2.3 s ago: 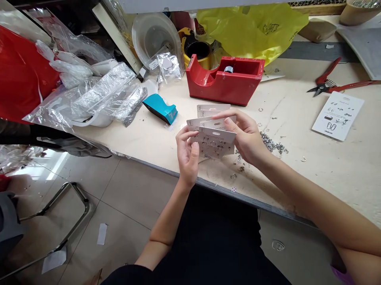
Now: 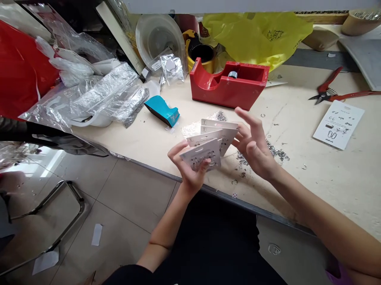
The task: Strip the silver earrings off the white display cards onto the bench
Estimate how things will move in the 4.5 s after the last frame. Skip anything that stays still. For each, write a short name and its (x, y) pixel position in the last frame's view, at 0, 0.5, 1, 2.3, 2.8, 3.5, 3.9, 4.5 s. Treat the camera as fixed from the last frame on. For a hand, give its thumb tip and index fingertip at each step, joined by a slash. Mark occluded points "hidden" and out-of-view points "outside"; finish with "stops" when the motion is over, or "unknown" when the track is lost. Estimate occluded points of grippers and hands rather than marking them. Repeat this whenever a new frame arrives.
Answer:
stack of white earring cards: (208, 146) (212, 152) (208, 155) (214, 144) (217, 144) (218, 154) (219, 153) (129, 69)
left hand: (213, 161)/(191, 149) (220, 168)/(198, 152) (215, 167)/(199, 162) (217, 158)/(217, 113) (210, 152)/(223, 136) (215, 149)/(220, 147) (207, 145)/(218, 143) (92, 28)/(75, 34)
right hand: (247, 143)/(234, 110) (223, 159)/(217, 134) (222, 145)/(215, 144) (206, 164)/(211, 135) (206, 165)/(213, 135) (206, 175)/(210, 142) (208, 174)/(218, 130) (227, 142)/(229, 126)

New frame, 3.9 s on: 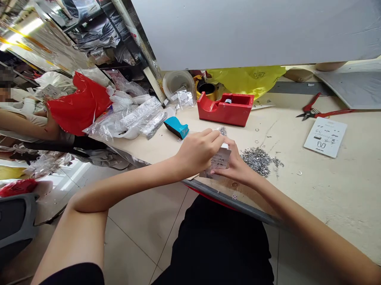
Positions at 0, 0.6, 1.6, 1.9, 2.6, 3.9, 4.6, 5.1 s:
stack of white earring cards: (220, 158) (158, 100) (161, 111) stops
white earring display card: (326, 137) (326, 137) (326, 137) (327, 135) (332, 128) (295, 130) (293, 133) (285, 137)
left hand: (207, 146)/(216, 146) (146, 83)/(137, 85) (152, 117)/(157, 119) (206, 115)/(209, 114) (237, 143)/(242, 144) (239, 147)/(238, 150) (252, 144)/(246, 144) (263, 141)/(256, 141)
right hand: (209, 172)/(217, 138) (224, 147)/(226, 136) (332, 127)/(345, 120) unknown

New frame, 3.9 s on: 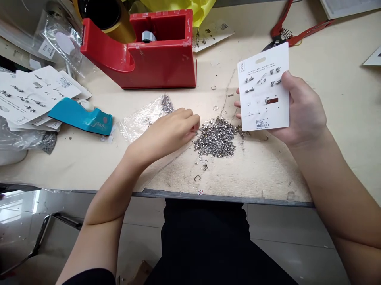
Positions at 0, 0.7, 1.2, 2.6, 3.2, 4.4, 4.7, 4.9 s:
white earring display card: (264, 89) (262, 96) (251, 105) (270, 126) (275, 72) (258, 90) (245, 96) (250, 112)
left hand: (192, 129)/(192, 133) (205, 126)/(196, 127) (217, 123)/(209, 121) (217, 120)/(204, 107) (217, 119)/(201, 106) (220, 125)/(207, 108) (227, 130)/(212, 118) (225, 135)/(205, 123)
right hand: (277, 71)/(248, 77) (274, 74)/(245, 80) (261, 87)/(236, 90) (254, 108)/(243, 104) (247, 121)/(229, 100) (223, 140)/(213, 145) (225, 140)/(216, 147) (241, 158)/(214, 150)

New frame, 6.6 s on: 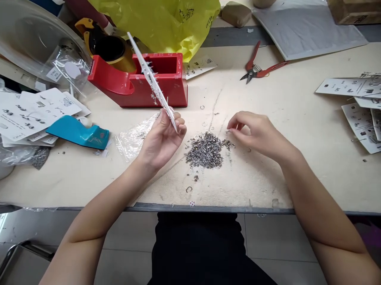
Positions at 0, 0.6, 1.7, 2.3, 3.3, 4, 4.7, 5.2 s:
white earring display card: (153, 83) (151, 86) (159, 92) (158, 96) (192, 134) (195, 153) (198, 149) (197, 149)
left hand: (178, 110)/(168, 112) (187, 121)/(175, 124) (195, 128)/(180, 129) (189, 124)/(179, 133) (205, 159)/(198, 156) (208, 164)/(195, 160) (211, 166)/(199, 158) (210, 165)/(199, 157)
right hand: (232, 129)/(230, 132) (233, 132)/(232, 137) (239, 127)/(239, 130) (241, 128)/(240, 132) (205, 156)/(206, 157) (204, 161)/(206, 162) stops

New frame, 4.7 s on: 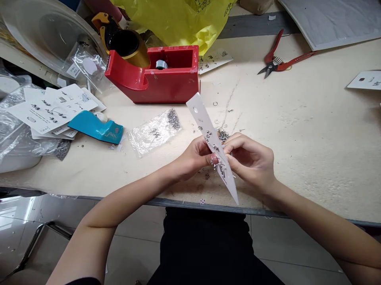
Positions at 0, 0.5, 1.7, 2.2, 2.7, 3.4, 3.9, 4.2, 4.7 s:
white earring display card: (213, 146) (213, 146) (226, 143) (211, 121) (171, 99) (176, 92) (178, 93) (179, 95) (211, 135)
left hand: (228, 165)/(213, 156) (227, 164)/(213, 155) (228, 162)/(225, 154) (222, 150)/(216, 145) (209, 130)/(194, 133) (209, 125)/(195, 128) (209, 125)/(198, 131) (211, 128)/(198, 132) (229, 159)/(218, 163)
right hand: (219, 157)/(223, 158) (219, 157)/(223, 159) (219, 162)/(222, 162) (255, 126)/(252, 127) (253, 127)/(251, 130) (241, 132)/(239, 138) (241, 131)/(237, 136) (240, 132)/(239, 138) (227, 162)/(230, 163)

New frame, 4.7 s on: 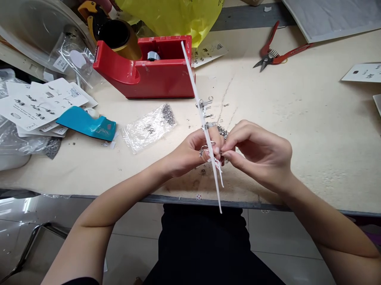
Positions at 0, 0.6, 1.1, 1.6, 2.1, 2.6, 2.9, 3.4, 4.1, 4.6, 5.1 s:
white earring display card: (204, 127) (208, 131) (213, 120) (209, 130) (210, 133) (230, 103) (303, 53) (298, 65) (272, 78) (266, 83) (264, 84)
left hand: (222, 151)/(212, 156) (224, 157)/(209, 157) (221, 156)/(210, 152) (223, 157)/(210, 154) (226, 159)/(210, 150) (220, 131)/(211, 125) (208, 114)/(197, 119) (211, 149)/(214, 149) (212, 135)/(212, 128) (205, 141)/(210, 140) (202, 141)/(203, 145)
right hand: (222, 156)/(224, 155) (219, 160)/(220, 161) (219, 157)/(221, 156) (219, 155)/(223, 157) (218, 157)/(219, 157) (236, 133)/(227, 123) (278, 99)/(288, 73) (285, 94)/(296, 60) (261, 108)/(265, 84) (257, 110)/(260, 86) (256, 110)/(257, 87)

